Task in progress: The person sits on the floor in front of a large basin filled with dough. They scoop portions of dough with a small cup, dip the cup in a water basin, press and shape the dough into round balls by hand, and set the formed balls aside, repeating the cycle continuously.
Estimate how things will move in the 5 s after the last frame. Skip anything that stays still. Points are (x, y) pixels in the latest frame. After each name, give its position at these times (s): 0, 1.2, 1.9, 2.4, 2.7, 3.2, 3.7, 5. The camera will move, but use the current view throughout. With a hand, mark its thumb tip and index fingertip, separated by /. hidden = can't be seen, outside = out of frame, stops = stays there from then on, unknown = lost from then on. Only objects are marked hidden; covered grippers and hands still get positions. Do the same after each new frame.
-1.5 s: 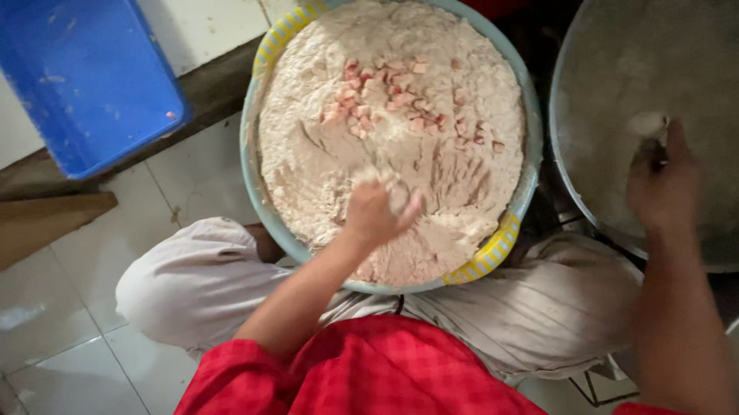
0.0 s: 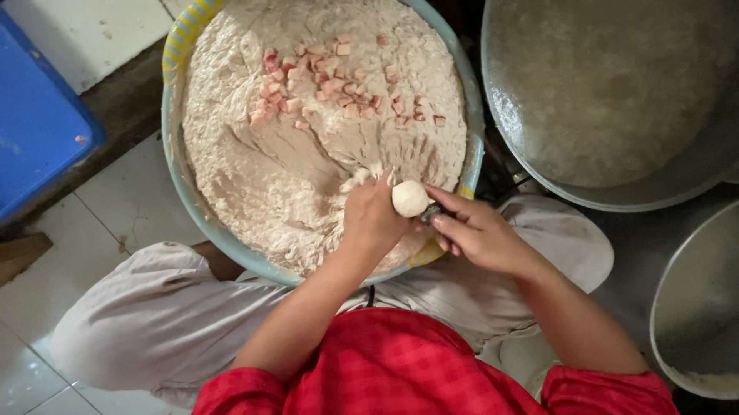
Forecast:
small scoop with dark handle: (423, 209) (503, 125) (427, 202) (556, 85) (588, 78) (507, 130) (424, 194) (513, 118)
dough ball: hidden (374, 182) (411, 187) hidden hidden hidden hidden hidden
dough ball: hidden hidden hidden hidden hidden (376, 177) (400, 191) hidden
left hand: (417, 216)/(394, 184) (399, 183)/(387, 172) (369, 195)/(328, 183) (388, 188)/(377, 183) (344, 136)/(330, 131) (398, 180)/(381, 171) (418, 201)/(396, 182) (402, 180)/(390, 169)
right hand: (436, 222)/(422, 186) (518, 152)/(521, 138) (438, 204)/(422, 183) (551, 88)/(561, 60) (578, 88)/(591, 67) (510, 155)/(515, 136) (433, 216)/(429, 168) (516, 142)/(527, 123)

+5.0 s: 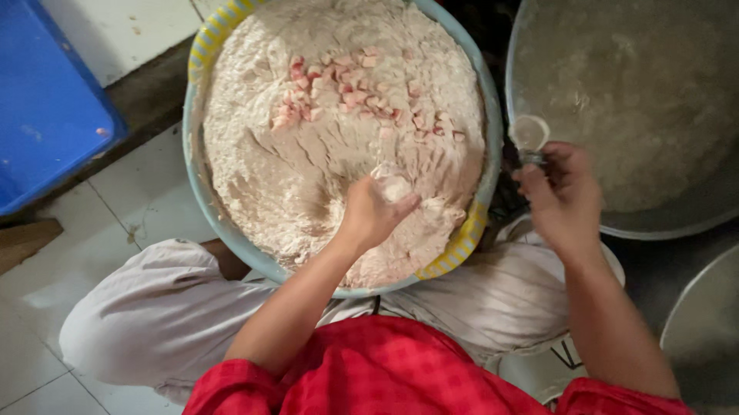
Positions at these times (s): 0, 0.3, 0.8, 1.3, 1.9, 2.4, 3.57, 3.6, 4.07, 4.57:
small scoop with dark handle: (530, 143) (492, 173) (436, 216) (514, 154) (571, 109) (444, 204) (504, 163) (496, 168) (447, 218) (577, 116)
dough ball: (394, 188) (406, 192) (419, 203) (506, 136) hidden hidden hidden hidden hidden hidden
dough ball: hidden hidden hidden hidden (400, 179) (429, 192) hidden hidden hidden hidden
dough ball: hidden hidden hidden hidden hidden hidden (410, 185) (413, 186) (430, 208) (566, 99)
left hand: (415, 196)/(404, 185) (415, 180)/(422, 198) (426, 212)/(422, 202) (410, 182)/(390, 158) (420, 181)/(409, 175) (434, 205)/(417, 191) (430, 186)/(428, 177) (427, 181)/(434, 176) (439, 214)/(435, 200) (480, 271)/(443, 248)
right hand: (531, 167)/(543, 149) (498, 197)/(503, 180) (444, 232)/(434, 198) (526, 165)/(515, 133) (569, 136)/(578, 117) (450, 214)/(437, 186) (511, 189)/(517, 170) (506, 193)/(510, 174) (455, 234)/(446, 195) (576, 130)/(592, 93)

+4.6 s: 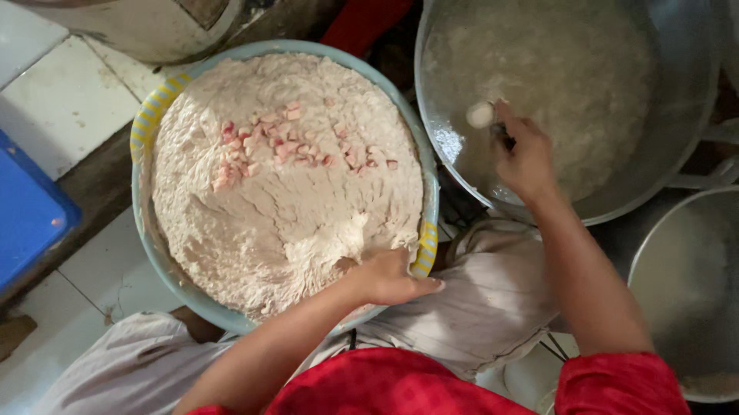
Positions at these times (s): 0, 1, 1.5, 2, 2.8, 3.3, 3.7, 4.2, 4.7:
small scoop with dark handle: (494, 127) outside (308, 166) (396, 195) (512, 157) (392, 235) (410, 239) (523, 175) (469, 188)
dough ball: hidden hidden hidden hidden (331, 228) (365, 234) (382, 231) stops
left hand: (438, 288)/(405, 272) (350, 230)/(334, 225) (327, 236)/(312, 226) (259, 204)/(250, 198) (342, 241)/(334, 233) (375, 243)/(361, 231) (340, 243)/(327, 250) (363, 279)/(353, 274) (375, 249)/(365, 241)
right hand: (497, 139)/(501, 105) outside (321, 181)/(310, 158) (393, 206)/(401, 184) (505, 165)/(517, 151) (400, 252)/(396, 225) (410, 240)/(407, 213) (514, 179)/(523, 167) (479, 212)/(481, 193)

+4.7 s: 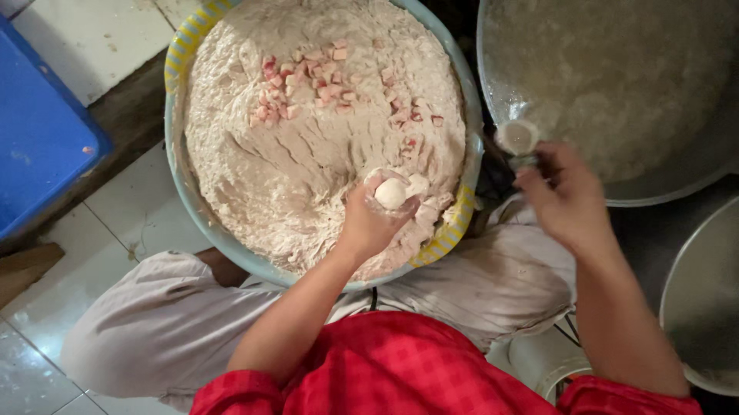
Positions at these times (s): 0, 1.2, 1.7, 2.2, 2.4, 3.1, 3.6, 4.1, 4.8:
small scoop with dark handle: (520, 146) (541, 106) (481, 171) (439, 214) (490, 169) (567, 146) (446, 213) (506, 166) (598, 127)
dough ball: (390, 194) (532, 94) hidden hidden hidden hidden hidden hidden hidden
dough ball: hidden hidden (409, 204) (421, 205) (481, 158) hidden hidden hidden hidden
dough ball: hidden hidden hidden hidden hidden hidden (431, 202) (497, 157) hidden
left hand: (414, 199)/(405, 191) (406, 223)/(388, 218) (427, 205)/(417, 192) (425, 222)/(406, 196) (424, 221)/(407, 202) (433, 192)/(424, 194) (438, 215)/(429, 200) (423, 204)/(409, 180) (426, 205)/(403, 187)
right hand: (527, 172)/(531, 153) (540, 128)/(541, 103) (500, 191)/(498, 172) (448, 225)/(433, 198) (502, 184)/(497, 152) (544, 165)/(568, 144) (457, 230)/(448, 193) (515, 183)/(505, 155) (588, 144)/(605, 122)

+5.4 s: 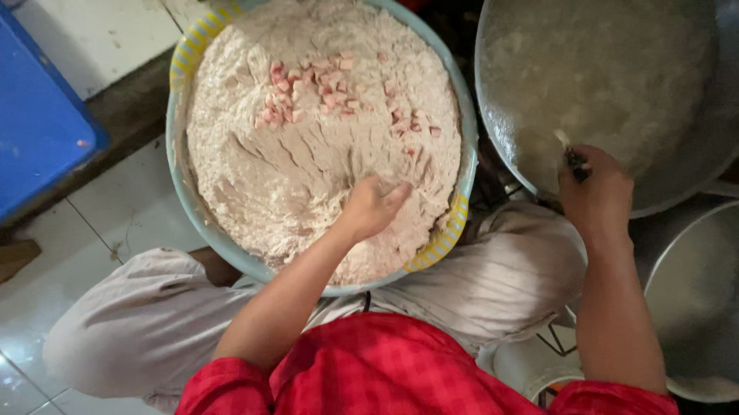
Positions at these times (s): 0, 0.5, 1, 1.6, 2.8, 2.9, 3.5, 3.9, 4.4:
small scoop with dark handle: (572, 157) (472, 186) (433, 219) (498, 160) (467, 188) (501, 164) (608, 125) (477, 174) (434, 218)
dough ball: hidden (400, 193) (415, 207) (490, 145) hidden hidden hidden hidden hidden
dough ball: hidden hidden hidden hidden (457, 178) (491, 152) hidden hidden hidden
dough ball: hidden hidden hidden hidden hidden hidden hidden (404, 191) (419, 205)
left hand: (410, 192)/(395, 200) (424, 197)/(410, 191) (424, 224)/(409, 197) (429, 189)/(413, 164) (430, 209)/(411, 194) (431, 210)/(411, 196) (424, 197)/(395, 198) (424, 202)/(412, 191) (427, 222)/(409, 199)
right hand: (563, 167)/(575, 149) (486, 204)/(483, 187) (442, 233)/(431, 195) (513, 173)/(503, 137) (483, 198)/(477, 172) (512, 178)/(512, 148) (594, 134)/(616, 113) (490, 191)/(488, 176) (443, 224)/(428, 197)

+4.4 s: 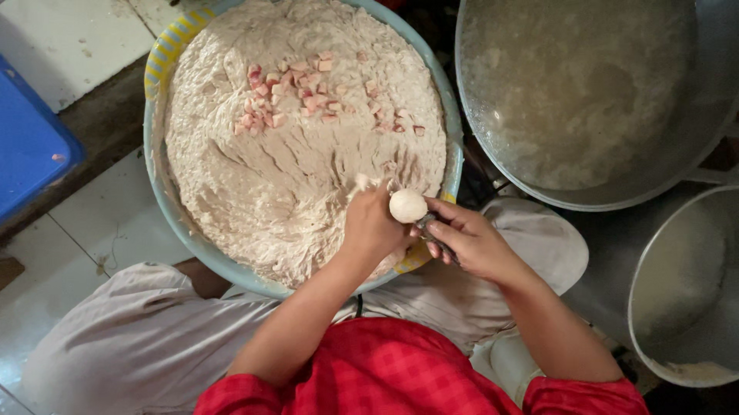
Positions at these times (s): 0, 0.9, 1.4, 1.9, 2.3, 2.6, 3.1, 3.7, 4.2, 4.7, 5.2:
small scoop with dark handle: (423, 219) (554, 126) (420, 209) (523, 138) (563, 139) (559, 128) (422, 207) (537, 124) (536, 128) (420, 206) (492, 142)
dough ball: hidden hidden hidden hidden hidden (385, 185) (399, 201) (535, 109) hidden hidden hidden
dough ball: hidden hidden hidden hidden hidden hidden hidden hidden (389, 183) (403, 198) (487, 128)
left hand: (416, 224)/(396, 200) (415, 186)/(405, 192) (411, 215)/(398, 202) (419, 217)/(393, 215) (422, 195)/(406, 197) (399, 185)/(397, 176) (411, 207)/(404, 194) (385, 190)/(378, 183) (417, 194)/(403, 178) (413, 217)/(409, 203) (322, 176)/(272, 157)
right hand: (431, 225)/(416, 198) (551, 151)/(562, 134) (426, 223)/(417, 187) (513, 151)/(524, 144) (549, 143)/(563, 132) (547, 144)/(558, 132) (434, 224)/(429, 181) (533, 140)/(532, 120) (539, 154)/(547, 137) (431, 225)/(427, 181) (497, 157)/(481, 148)

